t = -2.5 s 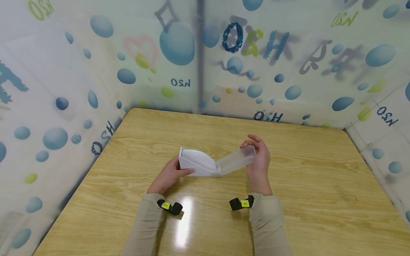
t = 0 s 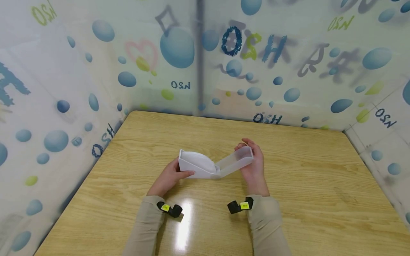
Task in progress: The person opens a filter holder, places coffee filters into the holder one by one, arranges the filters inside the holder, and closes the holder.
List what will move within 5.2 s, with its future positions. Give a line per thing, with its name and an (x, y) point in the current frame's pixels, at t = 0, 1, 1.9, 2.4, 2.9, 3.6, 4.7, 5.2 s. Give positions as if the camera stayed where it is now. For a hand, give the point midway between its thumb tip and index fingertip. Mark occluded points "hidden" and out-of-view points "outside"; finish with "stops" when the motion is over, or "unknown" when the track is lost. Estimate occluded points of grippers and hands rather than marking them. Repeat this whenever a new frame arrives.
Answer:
translucent hinged filter holder lid: (235, 161) (226, 159) (216, 160) (213, 160) (209, 160) (203, 160) (196, 160) (194, 161)
right hand: (242, 140) (228, 141) (216, 145) (213, 146) (205, 149) (198, 154) (192, 156) (191, 158)

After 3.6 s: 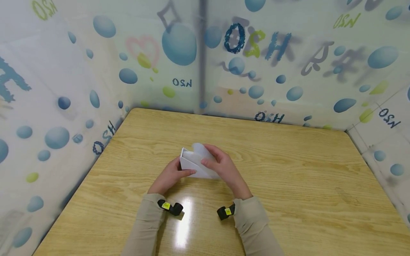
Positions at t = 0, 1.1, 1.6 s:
translucent hinged filter holder lid: (204, 159) (197, 159) (196, 159)

